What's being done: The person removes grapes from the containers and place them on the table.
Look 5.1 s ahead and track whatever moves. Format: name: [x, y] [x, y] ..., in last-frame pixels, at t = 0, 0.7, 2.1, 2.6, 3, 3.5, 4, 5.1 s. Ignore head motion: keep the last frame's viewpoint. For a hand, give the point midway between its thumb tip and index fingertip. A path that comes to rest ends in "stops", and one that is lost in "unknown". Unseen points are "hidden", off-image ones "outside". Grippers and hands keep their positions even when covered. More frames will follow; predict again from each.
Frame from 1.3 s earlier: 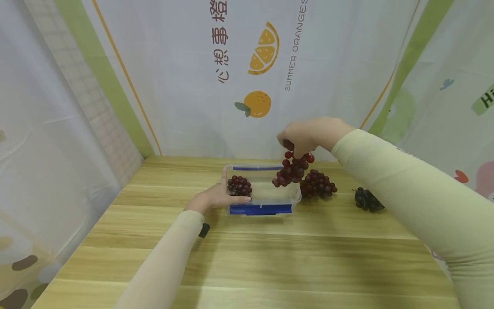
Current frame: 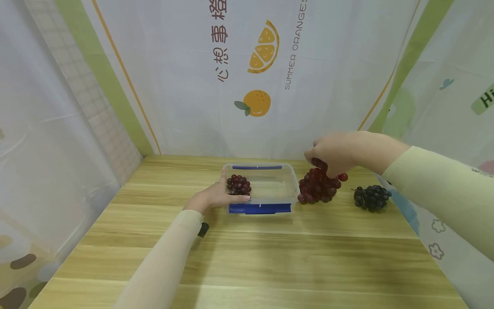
round bunch of red grapes: [320, 185] [336, 217] [309, 242] [305, 244] [313, 245] [327, 241] [321, 229] [321, 229]
right hand: [322, 170] [333, 204] [312, 227] [281, 240] [303, 255] [313, 251] [285, 205] [235, 195]

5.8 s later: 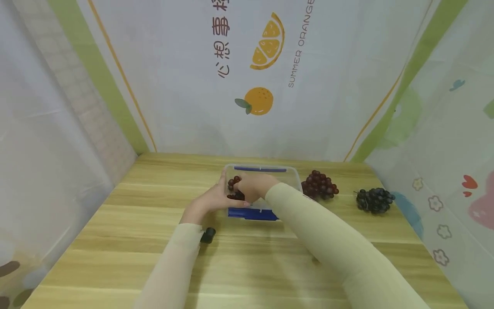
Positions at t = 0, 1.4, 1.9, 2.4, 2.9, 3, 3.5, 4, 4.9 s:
elongated bunch of red grapes: [236, 188] [248, 192] [253, 186] [264, 174] [289, 172] [294, 173] [306, 174] [316, 180] [356, 193]
right hand: [237, 200] [245, 187] [251, 177] [262, 164] [288, 160] [293, 160] [306, 164] [316, 171] [352, 183]

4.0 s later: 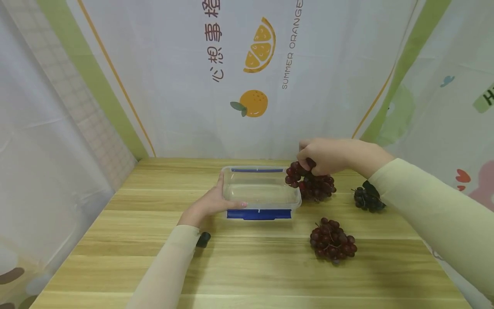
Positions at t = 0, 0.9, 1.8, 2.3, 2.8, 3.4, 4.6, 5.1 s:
elongated bunch of red grapes: [310, 179] [346, 190] [384, 224] [387, 242] [391, 249] [390, 251] stops
right hand: [310, 170] [346, 181] [388, 215] [395, 235] [399, 243] [396, 248] [357, 222] [328, 205]

